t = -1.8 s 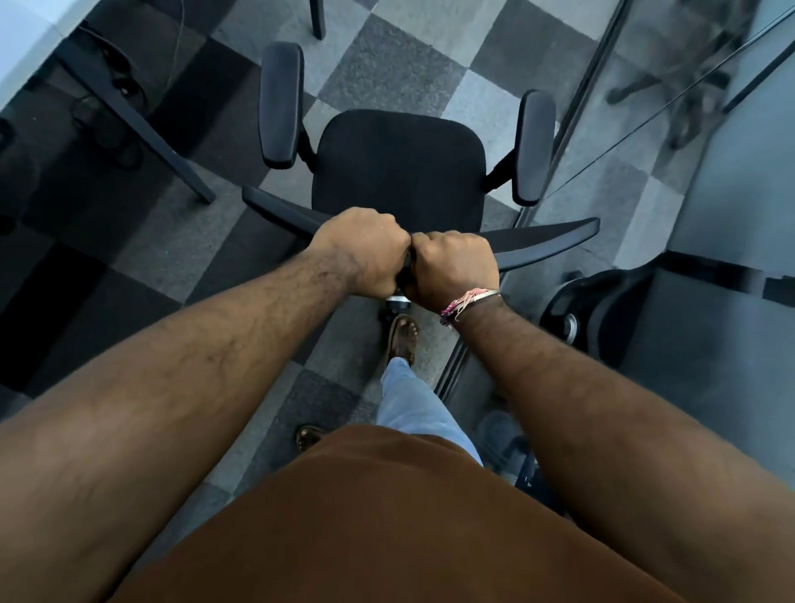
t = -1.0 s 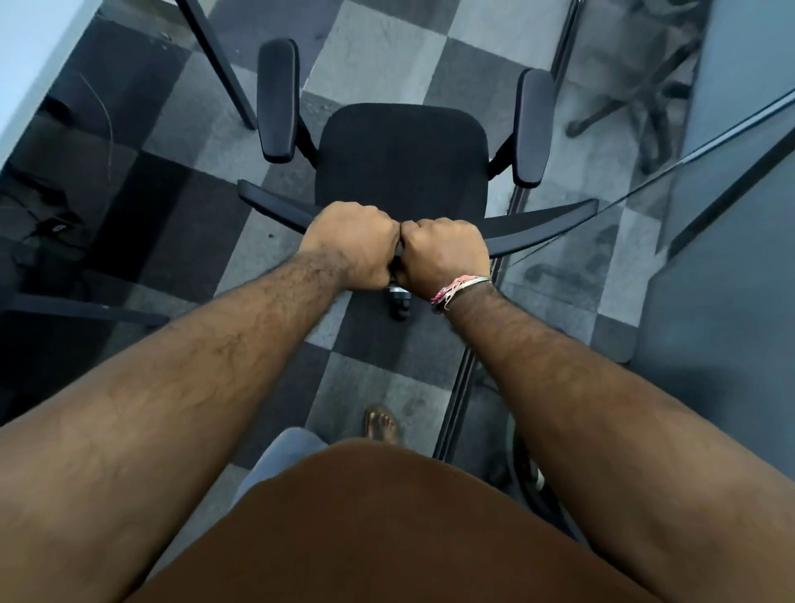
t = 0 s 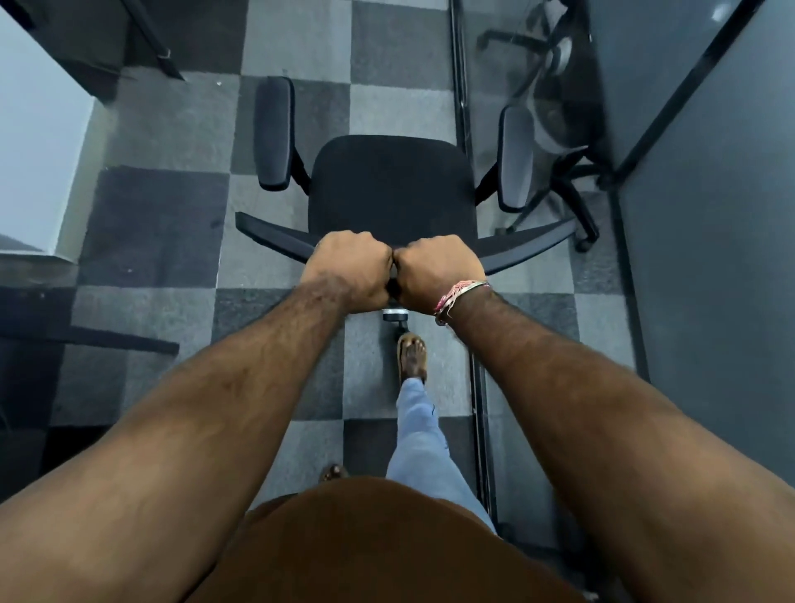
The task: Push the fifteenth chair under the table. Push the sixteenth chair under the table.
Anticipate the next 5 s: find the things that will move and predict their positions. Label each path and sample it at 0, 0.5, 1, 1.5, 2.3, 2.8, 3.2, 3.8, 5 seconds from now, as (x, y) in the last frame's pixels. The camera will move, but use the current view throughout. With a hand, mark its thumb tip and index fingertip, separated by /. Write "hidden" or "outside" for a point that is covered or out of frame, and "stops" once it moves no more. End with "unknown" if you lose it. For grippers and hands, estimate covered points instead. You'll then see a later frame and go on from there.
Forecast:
black office chair: (394, 224) (413, 4) outside outside outside outside outside outside outside
left hand: (383, 283)/(370, 279) (402, 100)/(383, 93) outside outside outside outside outside outside outside
right hand: (391, 274)/(407, 273) (401, 94)/(411, 96) outside outside outside outside outside outside outside

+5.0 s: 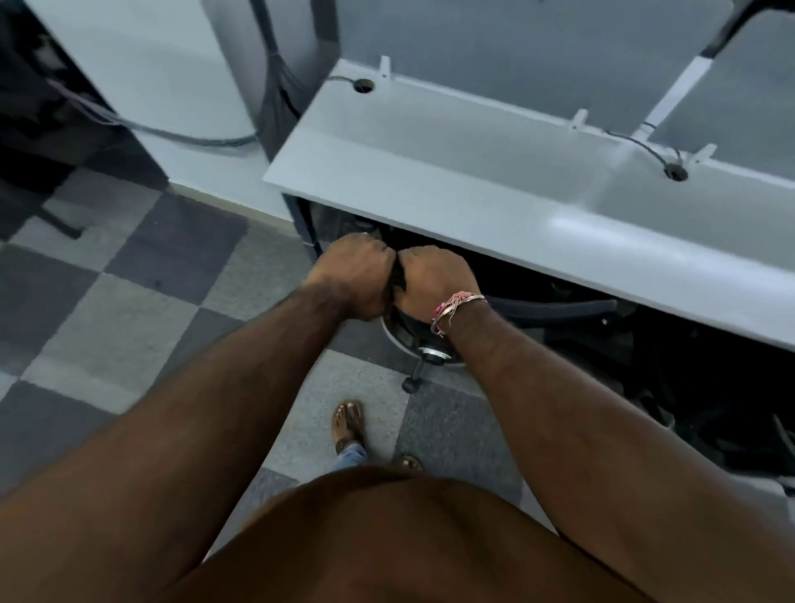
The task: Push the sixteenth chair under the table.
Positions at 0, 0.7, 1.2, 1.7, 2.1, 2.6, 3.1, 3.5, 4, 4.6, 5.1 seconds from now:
black office chair: (441, 305) (278, 258) hidden hidden hidden hidden hidden hidden hidden hidden hidden
left hand: (389, 290)/(381, 275) outside outside outside outside outside outside outside outside outside outside
right hand: (394, 286)/(405, 273) outside outside outside outside outside outside outside outside outside outside

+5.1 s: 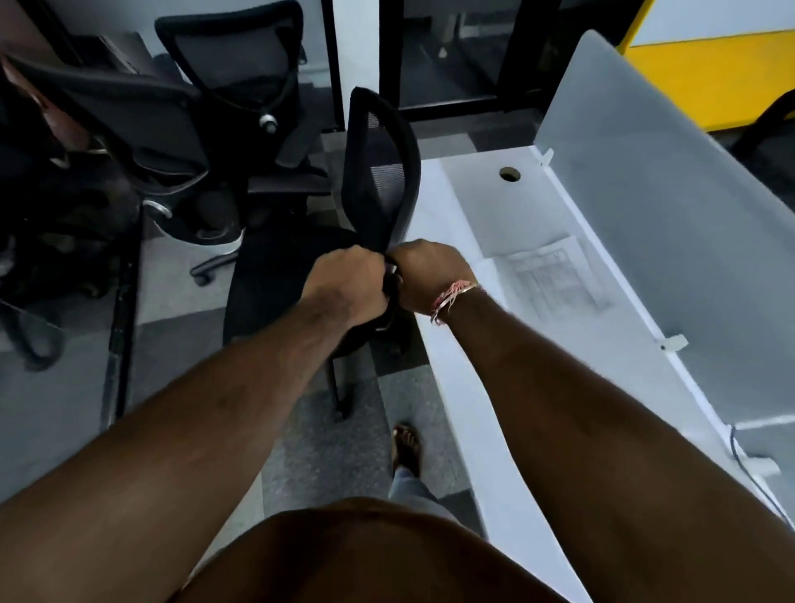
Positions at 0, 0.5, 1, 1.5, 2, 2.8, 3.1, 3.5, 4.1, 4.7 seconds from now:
black mesh-back office chair: (335, 255) (378, 190) (356, 216) (276, 283) (241, 290) (262, 282) (238, 312) (194, 423) outside outside
left hand: (381, 285)/(374, 280) (415, 188)/(409, 195) (410, 218)/(390, 228) (316, 305)/(293, 301) (255, 312)/(243, 298) (282, 302)/(269, 303) (253, 342)/(231, 335) (187, 465)/(168, 453) outside outside
right hand: (394, 278)/(396, 271) (423, 193)/(407, 186) (410, 218)/(397, 211) (317, 300)/(311, 284) (256, 312)/(257, 297) (287, 294)/(297, 289) (261, 331)/(272, 328) (210, 455)/(225, 457) outside outside

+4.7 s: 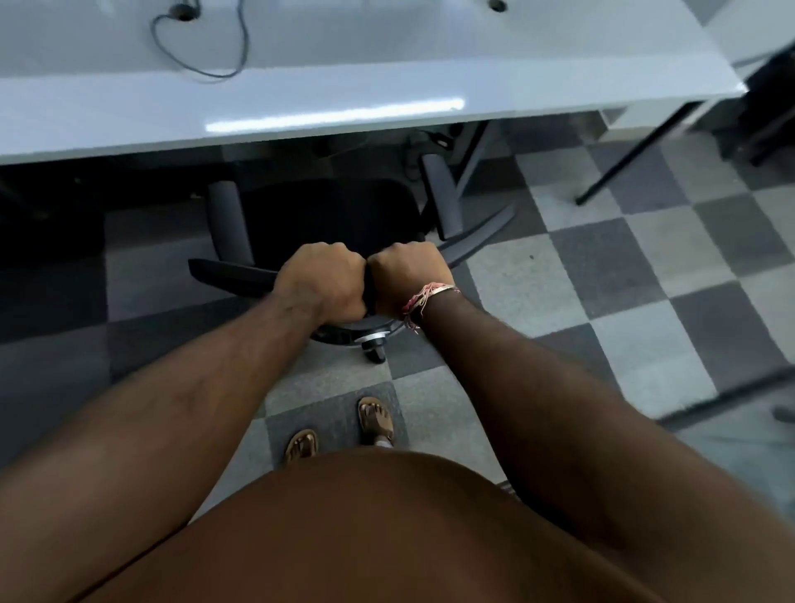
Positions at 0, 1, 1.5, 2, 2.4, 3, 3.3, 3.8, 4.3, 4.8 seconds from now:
black mesh-back office chair: (348, 259) (583, 332) (682, 276) (698, 184) (699, 132) (745, 113) (778, 113) (764, 83) (740, 75) (754, 81)
left hand: (371, 295)/(343, 295) (568, 355)/(553, 340) (644, 284)/(636, 274) (684, 203)/(673, 197) (692, 155)/(683, 148) (734, 137)/(721, 130) (762, 138)/(761, 131) (745, 100)/(738, 95) (728, 88)/(718, 83) (739, 93)/(730, 85)
right hand: (375, 284)/(387, 287) (582, 354)/(593, 366) (661, 283)/(667, 294) (697, 202)/(705, 207) (696, 152)/(709, 158) (738, 132)/(750, 129) (762, 132)/(777, 129) (748, 93)/(760, 88) (734, 87)/(745, 78) (739, 88)/(740, 81)

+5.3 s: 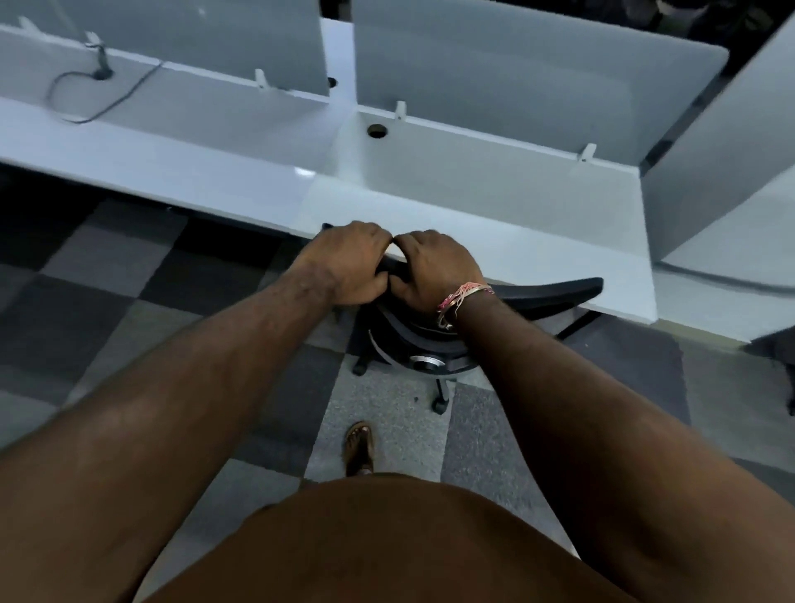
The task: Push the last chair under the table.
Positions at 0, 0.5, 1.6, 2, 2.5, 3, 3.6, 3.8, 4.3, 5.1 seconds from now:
black mesh-back office chair: (432, 317) (402, 314) stops
left hand: (385, 275)/(381, 251) (155, 299)/(137, 279) outside outside outside outside outside outside outside outside
right hand: (395, 277)/(402, 249) (148, 300)/(151, 266) outside outside outside outside outside outside outside outside

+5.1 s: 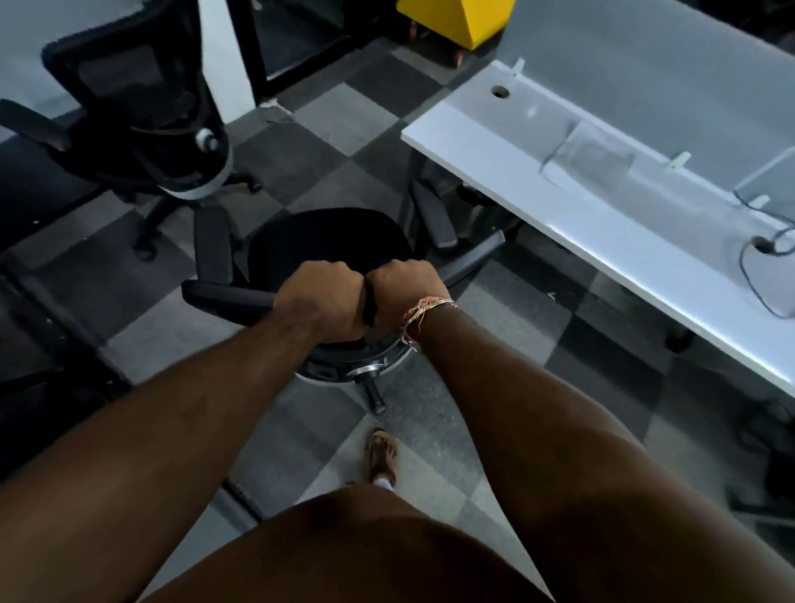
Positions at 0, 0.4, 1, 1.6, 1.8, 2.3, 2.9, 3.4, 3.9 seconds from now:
black mesh-back office chair with silver trim: (342, 288) (410, 330) (564, 413) (706, 516) (746, 537) outside outside outside outside
left hand: (369, 312)/(345, 307) (452, 383)/(425, 372) (670, 504)/(643, 484) outside outside outside outside outside outside
right hand: (373, 305)/(379, 293) (456, 370)/(463, 363) (669, 492)/(693, 496) outside outside outside outside outside outside

